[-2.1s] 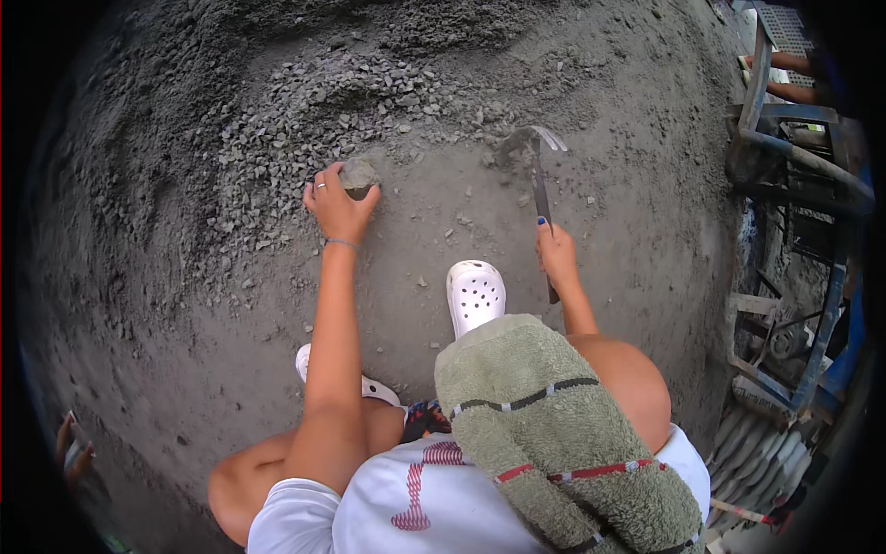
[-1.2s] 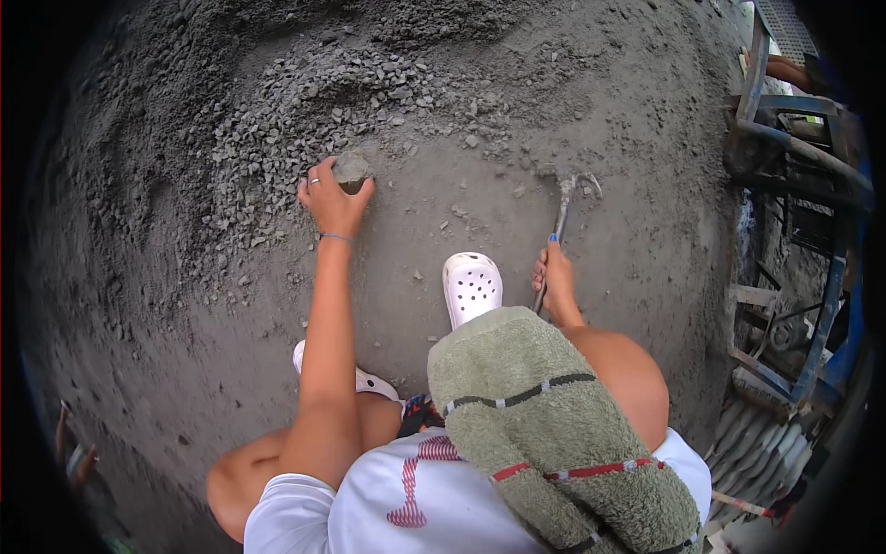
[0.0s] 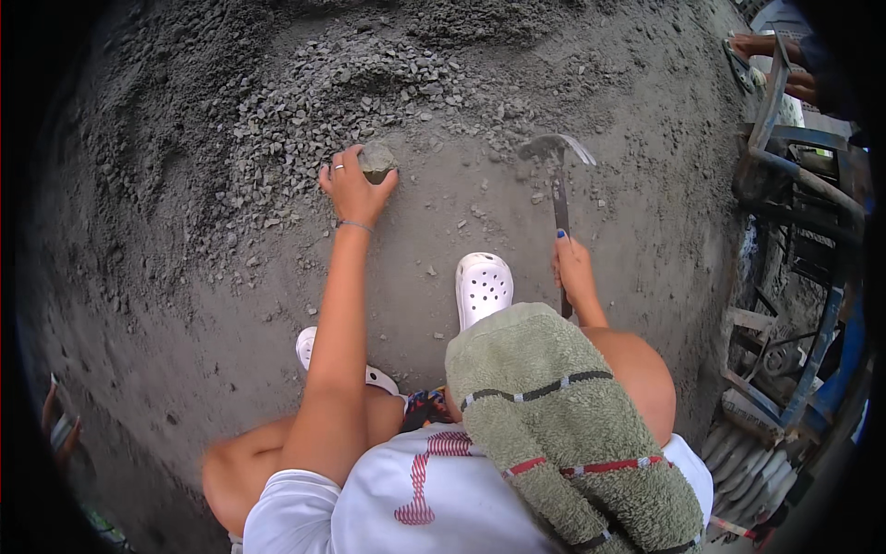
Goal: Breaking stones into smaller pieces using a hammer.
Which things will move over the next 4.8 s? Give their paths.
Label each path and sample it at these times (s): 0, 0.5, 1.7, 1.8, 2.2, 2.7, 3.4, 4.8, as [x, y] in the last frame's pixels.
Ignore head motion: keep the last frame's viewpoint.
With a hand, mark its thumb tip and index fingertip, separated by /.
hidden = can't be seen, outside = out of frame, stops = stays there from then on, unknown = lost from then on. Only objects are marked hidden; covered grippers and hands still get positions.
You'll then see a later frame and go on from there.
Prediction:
claw hammer: [559, 201] [538, 175] [488, 158] [478, 137] [555, 258] [463, 195] [482, 145] [493, 142]
fist-sized gray stone: [375, 162] [376, 159] [354, 157] [365, 157] [354, 153] [341, 153] [405, 144] [394, 151]
left hand: [392, 170]/[360, 145] [392, 171]/[360, 146] [371, 165]/[333, 151] [385, 167]/[344, 152] [375, 159]/[335, 146] [367, 155]/[322, 148] [417, 161]/[384, 128] [409, 160]/[374, 145]
right hand: [562, 231]/[556, 256] [548, 184]/[546, 207] [497, 165]/[491, 180] [488, 139]/[484, 155] [576, 280]/[573, 295] [479, 199]/[476, 216] [492, 195]/[495, 206] [483, 193]/[485, 206]

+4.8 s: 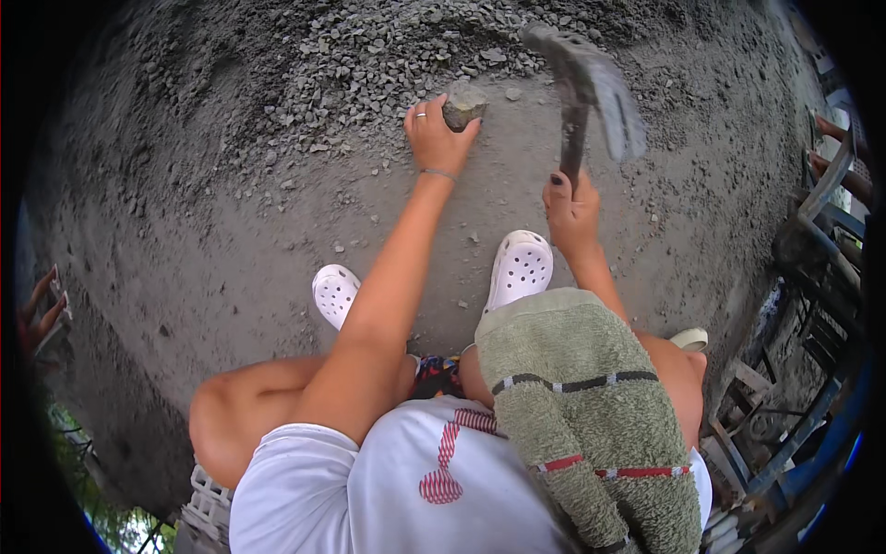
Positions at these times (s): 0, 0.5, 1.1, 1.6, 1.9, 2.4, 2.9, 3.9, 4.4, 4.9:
claw hammer: [574, 125] [575, 121] [545, 126] [652, 117] [490, 129] [516, 137] [527, 129] [549, 122] [590, 110] [582, 118]
fist-sized gray stone: [464, 107] [465, 101] [470, 103] [456, 107] [451, 114] [469, 106] [480, 100] [481, 95] [506, 93] [497, 92]
left hand: [477, 120]/[445, 96] [476, 119]/[444, 95] [482, 120]/[449, 95] [462, 127]/[441, 95] [466, 129]/[445, 98] [474, 115]/[454, 83] [484, 118]/[466, 85] [486, 110]/[466, 80] [518, 116]/[488, 79] [502, 116]/[501, 83]
right hand: [553, 172]/[549, 185] [550, 167]/[553, 167] [540, 162]/[542, 179] [605, 179]/[579, 180] [506, 170]/[518, 183] [525, 168]/[531, 186] [524, 158]/[535, 178] [542, 159]/[551, 168] [591, 138]/[585, 165] [585, 147]/[579, 175]

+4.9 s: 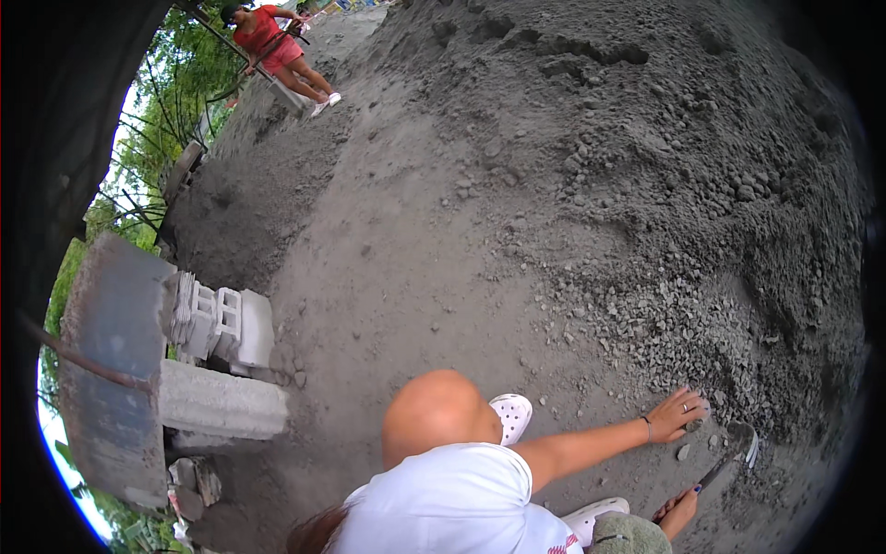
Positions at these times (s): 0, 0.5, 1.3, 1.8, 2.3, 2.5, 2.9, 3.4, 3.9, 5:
claw hammer: [717, 468] [698, 467] [704, 471] [746, 515] [770, 522] [684, 467] [768, 488] [715, 427] [663, 475] [779, 518]
left hand: [683, 430]/[704, 411] [681, 435]/[696, 400] [679, 436]/[690, 409] [680, 433]/[692, 408] [680, 428]/[689, 401] [684, 432]/[695, 405] [677, 428]/[688, 401] [674, 400]/[681, 374] [691, 406]/[701, 382] [676, 400]/[686, 365]
right hand: [701, 486]/[681, 499] [685, 487]/[667, 500] [682, 485]/[668, 496] [713, 507]/[701, 504] [735, 521]/[720, 510] [676, 484]/[663, 494] [729, 506]/[712, 499] [692, 451]/[680, 454] [637, 491]/[631, 498] [740, 549]/[720, 537]

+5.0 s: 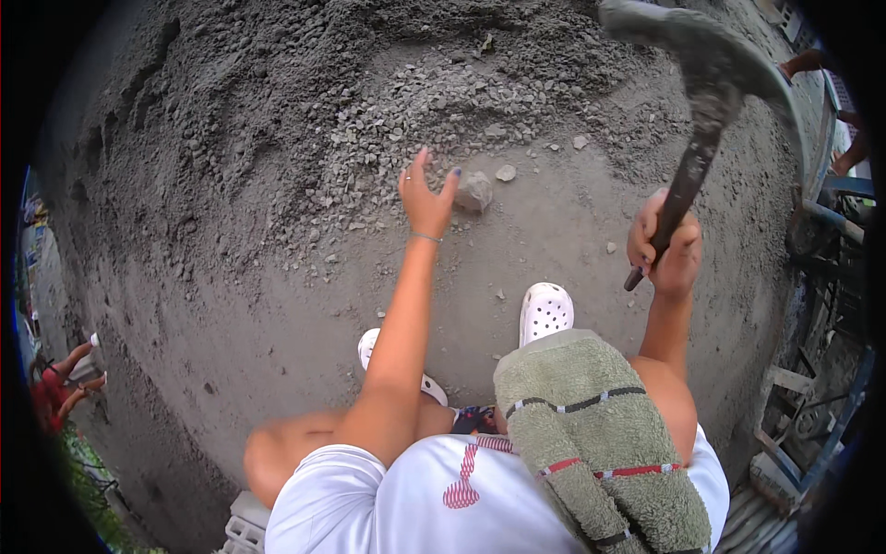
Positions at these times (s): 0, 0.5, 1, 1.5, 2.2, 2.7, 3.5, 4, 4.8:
claw hammer: [696, 152] [479, 242] [559, 162] [576, 182] [533, 169] [598, 123] [550, 143] [560, 156] [517, 188]
fist-sized gray stone: [472, 191] [472, 191] [472, 191] [495, 168] [492, 162] [492, 162] [452, 188] [471, 182] [462, 186]
left hand: [461, 177]/[432, 148] [389, 171]/[385, 165] [432, 174]/[421, 158] [510, 179]/[500, 146] [416, 172]/[402, 156] [422, 166]/[410, 153] [485, 189]/[455, 160] [497, 194]/[460, 155] [391, 167]/[380, 162]
right hand: [692, 226]/[650, 231] [504, 256]/[519, 263] [561, 193]/[565, 212] [567, 235]/[576, 242] [529, 206]/[533, 206] [607, 171]/[602, 190] [556, 183]/[558, 195] [568, 197]/[569, 214] [535, 227]/[550, 227]

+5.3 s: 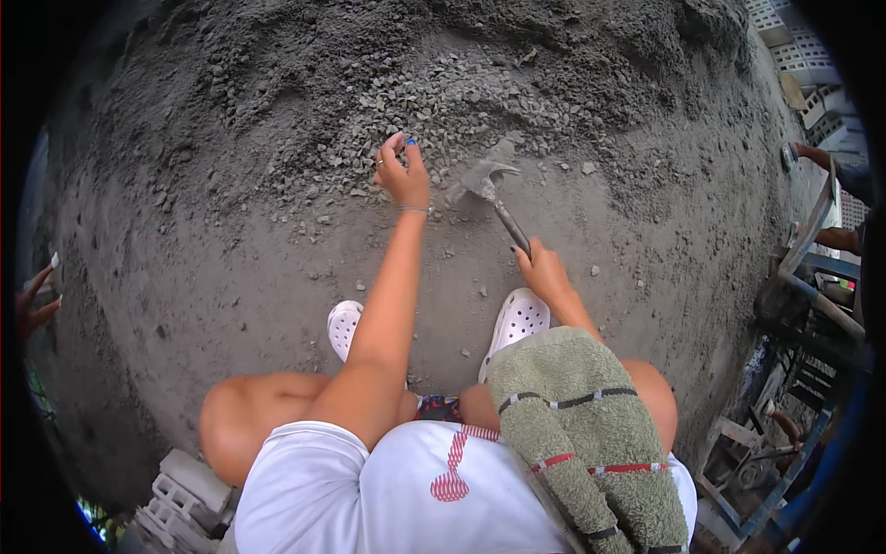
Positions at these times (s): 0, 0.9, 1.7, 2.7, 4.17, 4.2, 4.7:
claw hammer: [508, 222] [539, 172] [630, 134] [699, 200] [703, 148] [738, 158] [566, 211]
left hand: [412, 143]/[400, 134] [397, 142]/[391, 136] [406, 144]/[399, 139] [428, 143]/[422, 136] [416, 147]/[411, 141] [414, 148]/[409, 141] [429, 139]/[422, 131]
right hand: [518, 249]/[530, 251] [544, 211]/[555, 219] [612, 187]/[609, 198] [652, 204]/[641, 207] [653, 204]/[645, 210] [684, 199]/[669, 201] [564, 237]/[569, 248]

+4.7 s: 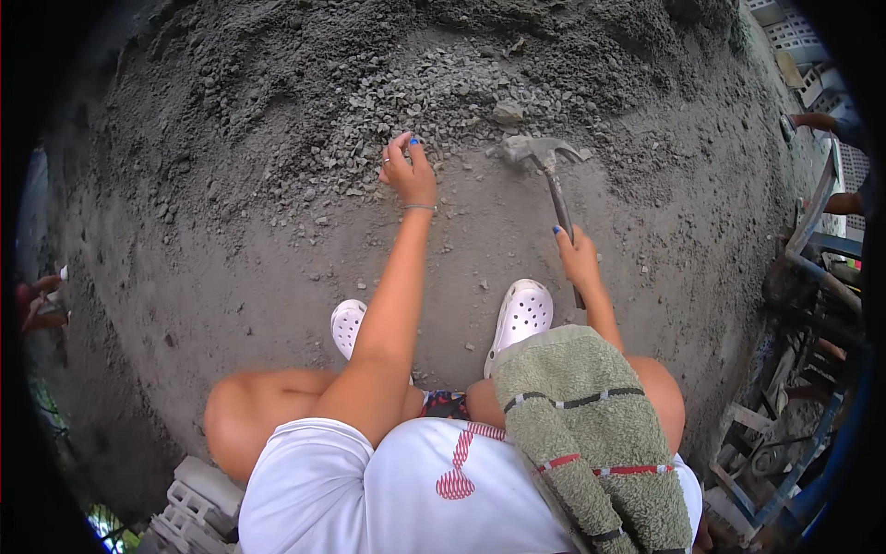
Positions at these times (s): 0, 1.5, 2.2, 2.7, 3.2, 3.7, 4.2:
claw hammer: [558, 204] [526, 189] [538, 193] [531, 198] [727, 133] [544, 163] [520, 201]
left hand: [414, 139]/[408, 132] [397, 142]/[393, 135] [396, 138]/[390, 131] [412, 140]/[405, 132] [399, 147]/[393, 141] [407, 148]/[400, 139] [430, 111]/[425, 100]
right hand: [558, 230]/[563, 240] [534, 220]/[544, 226] [542, 224]/[552, 232] [534, 227]/[547, 229] [670, 178]/[642, 175] [550, 205]/[554, 219] [529, 230]/[542, 234]

